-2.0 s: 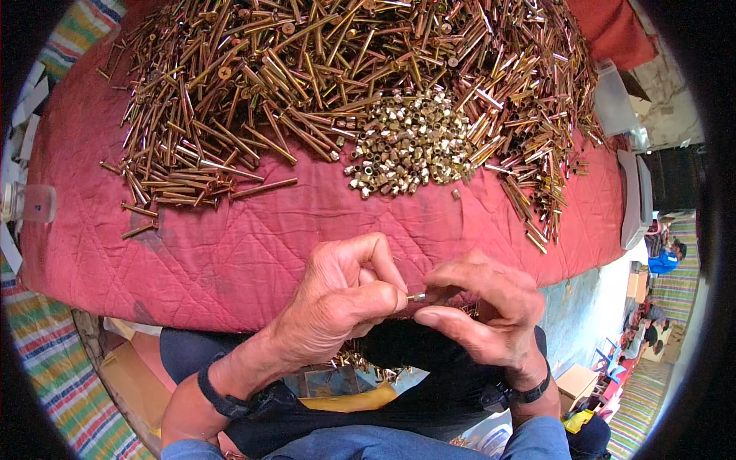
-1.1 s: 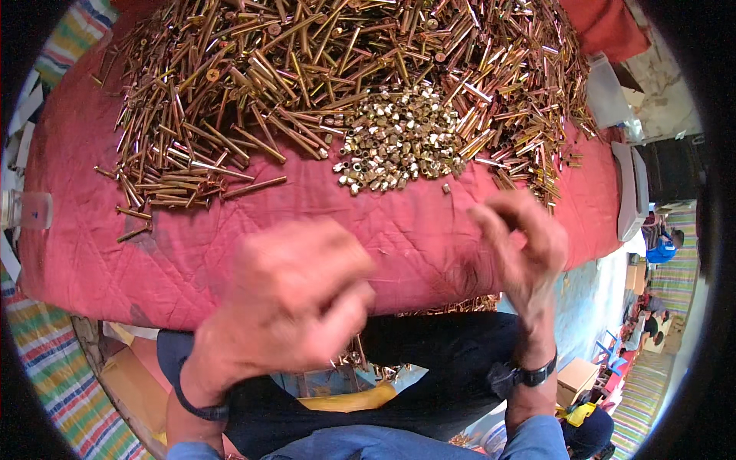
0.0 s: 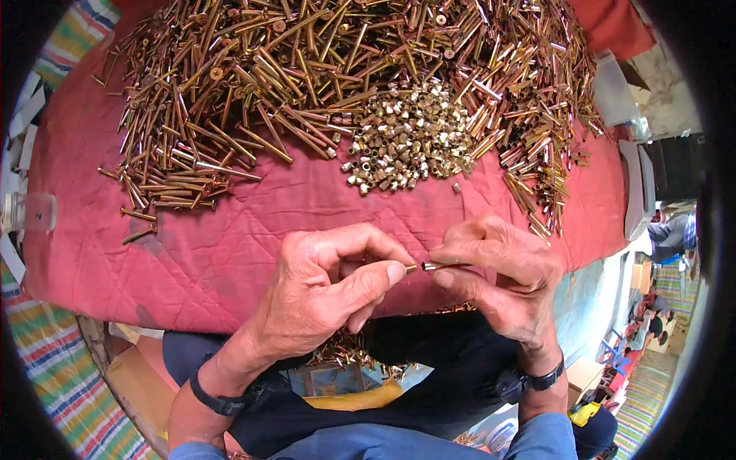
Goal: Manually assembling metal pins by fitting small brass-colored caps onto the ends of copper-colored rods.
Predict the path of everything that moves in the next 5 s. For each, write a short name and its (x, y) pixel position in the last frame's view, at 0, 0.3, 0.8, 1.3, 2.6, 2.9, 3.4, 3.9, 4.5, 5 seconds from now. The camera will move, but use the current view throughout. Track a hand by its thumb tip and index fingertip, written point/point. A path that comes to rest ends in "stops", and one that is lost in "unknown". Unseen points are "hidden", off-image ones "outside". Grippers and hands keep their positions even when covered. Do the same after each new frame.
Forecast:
long brass screw: (408, 269) (410, 277) (399, 282) hidden hidden (404, 293) (401, 288) (405, 292) (358, 304) hidden
small brass cap: (455, 187) (455, 187) (455, 187) (455, 187) hidden (410, 293) (407, 287) (411, 291) (407, 301) hidden
left hand: (397, 266)/(405, 268) (401, 279)/(406, 277) (388, 277)/(380, 279) (389, 243)/(398, 284) (387, 284)/(381, 285) (399, 289)/(384, 286) (392, 279)/(380, 280) (396, 282)/(385, 284) (393, 285)/(387, 288) (262, 168)/(284, 140)
right hand: (441, 279)/(439, 254) (440, 285)/(437, 261) (432, 288)/(433, 270) (403, 324)/(391, 302) (418, 303)/(408, 278) (411, 298)/(411, 281) (422, 298)/(426, 276) (412, 305)/(418, 277) (409, 323)/(411, 289) (498, 167)/(498, 146)

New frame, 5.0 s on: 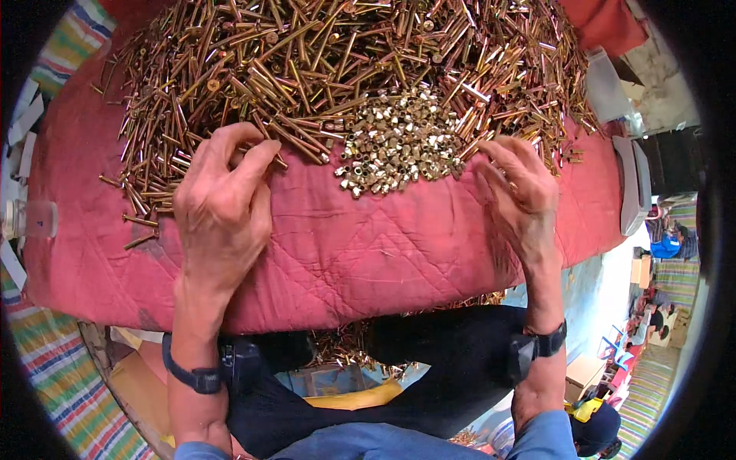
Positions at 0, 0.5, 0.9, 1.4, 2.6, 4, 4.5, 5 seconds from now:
long brass screw: (269, 154) (311, 157) (386, 247) hidden (383, 278) (360, 302) hidden hidden
copper-colored sleeve: hidden (469, 158) (421, 246) (375, 293) hidden (350, 306) hidden hidden
small brass cap: hidden hidden hidden hidden (397, 280) (402, 296) hidden hidden
long brass screw: hidden hidden (257, 175) (257, 175) (257, 175) (257, 175) (257, 175) (310, 174)
left hand: (257, 175)/(277, 148) (292, 168)/(306, 149) (367, 258)/(389, 238) (384, 269)/(402, 277) (378, 275)/(374, 274) (383, 284)/(381, 288) (288, 221)/(309, 202) (296, 186)/(309, 168)
right hand: (485, 167)/(484, 146) (478, 170)/(474, 150) (432, 261)/(431, 235) (413, 310)/(398, 284) (408, 291)/(401, 264) (400, 309)/(394, 284) (493, 174)/(492, 152) (486, 168)/(480, 147)

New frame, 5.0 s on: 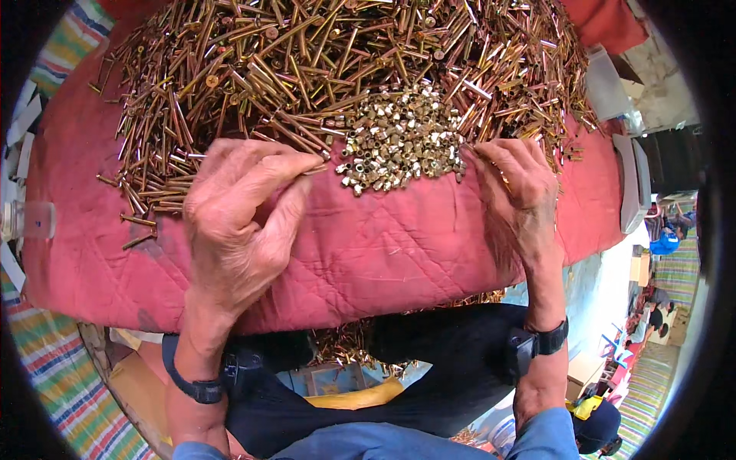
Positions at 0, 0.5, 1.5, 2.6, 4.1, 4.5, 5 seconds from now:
long brass screw: (313, 170) (394, 256) (414, 286) (390, 281) (405, 289) (396, 288) hidden
copper-colored sleeve: (474, 149) (426, 258) hidden hidden hidden hidden hidden
left hand: (299, 183)/(312, 164) (377, 259)/(398, 250) (401, 279)/(415, 284) (387, 277)/(380, 280) (399, 285)/(387, 285) (389, 281)/(379, 281) (387, 282)/(381, 283)
right hand: (490, 166)/(485, 144) (445, 267)/(437, 242) (460, 182)/(468, 172) (417, 289)/(413, 270) (427, 279)/(428, 302) (411, 299)/(411, 273) (409, 302)/(407, 271)

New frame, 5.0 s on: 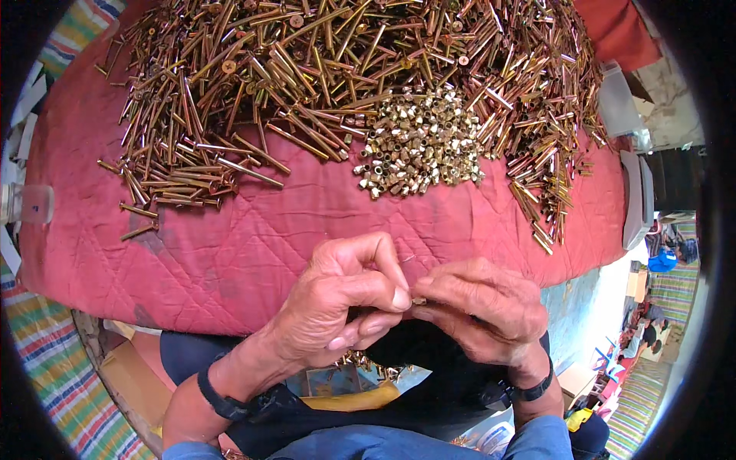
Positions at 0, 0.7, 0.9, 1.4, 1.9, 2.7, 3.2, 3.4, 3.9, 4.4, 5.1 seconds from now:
long brass screw: (251, 172) (251, 172) (269, 169) (323, 159) (413, 273) (390, 269) (414, 275) (391, 265) (411, 274) (404, 288) (367, 293)
copper-colored sleeve: hidden hidden hidden hidden (440, 267) (452, 254) (460, 245) (447, 250) (459, 252) (454, 268) (421, 261)
left hand: (401, 290)/(394, 290) (370, 359)/(380, 354) (266, 207)/(291, 182) (324, 183)/(336, 149) (410, 283)/(421, 270) (400, 278)/(410, 262) (413, 281)/(423, 272) (401, 277)/(420, 267) (395, 282)/(414, 272) (386, 296)/(405, 281) (372, 264)/(410, 279)
right hand: (420, 310)/(423, 280) (472, 273)/(491, 232) (518, 198)/(529, 180) (520, 183)/(522, 170) (444, 279)/(439, 255) (452, 285)/(447, 244) (478, 244)/(484, 205) (469, 255)/(484, 223) (478, 254)/(491, 217) (471, 272)/(483, 233) (443, 261)/(445, 229)

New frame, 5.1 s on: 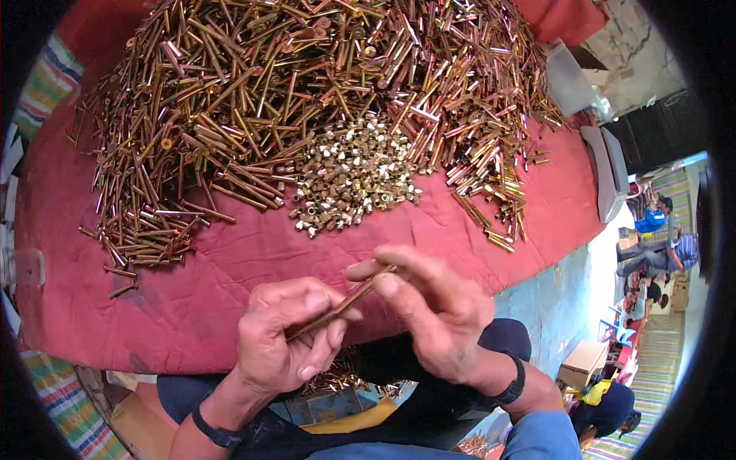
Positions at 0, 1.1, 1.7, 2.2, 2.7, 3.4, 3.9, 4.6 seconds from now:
long brass screw: (313, 324) hidden (350, 318) (357, 319) (364, 321) (367, 329) hidden hidden
left hand: (318, 298)/(355, 306) (314, 298)/(314, 303) (342, 315)/(335, 314) (356, 326)/(347, 320) (358, 318)/(349, 318) (358, 324)/(352, 324) (356, 324)/(348, 325) (334, 343)/(340, 342)
right hand: (385, 285)/(382, 255) (406, 222)/(413, 210) (377, 328)/(367, 312) (377, 335)/(365, 316) (388, 312)/(393, 331) (383, 327)/(390, 327) (380, 337)/(372, 318) (432, 258)/(448, 241)

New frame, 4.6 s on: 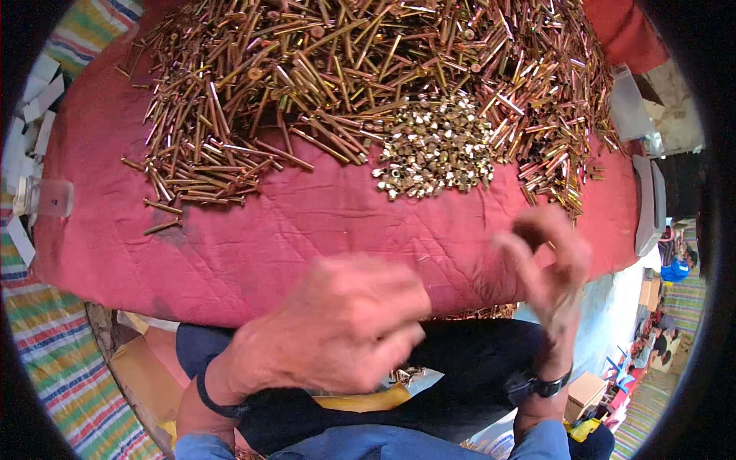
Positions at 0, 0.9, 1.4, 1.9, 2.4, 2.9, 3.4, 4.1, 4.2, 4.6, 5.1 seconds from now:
long brass screw: (284, 155) (412, 238) (420, 277) (396, 298) (415, 288) (411, 276) hidden hidden hidden hidden hidden
copper-colored sleeve: hidden (469, 232) (449, 276) (413, 297) hidden hidden hidden hidden hidden hidden hidden
small brass cap: hidden hidden hidden hidden hidden (450, 256) (423, 294) (433, 300) (435, 301) (440, 304) (431, 301)
left hand: (396, 312)/(402, 312) (389, 242)/(410, 231) (406, 281)/(428, 270) (415, 252)/(430, 283) (408, 282)/(406, 283) (405, 272)/(403, 272) (414, 284)/(408, 287) (415, 287)/(409, 288) (415, 290)/(409, 291) (426, 299)/(417, 297) (417, 289)/(411, 292)
right hand: (498, 245)/(515, 231) (486, 242)/(487, 221) (461, 286)/(462, 265) (463, 260)/(462, 243) (484, 203)/(494, 197) (457, 263)/(447, 248) (435, 307)/(432, 281) (435, 306)/(433, 280) (435, 308)/(432, 285) (440, 311)/(459, 318) (434, 312)/(433, 292)

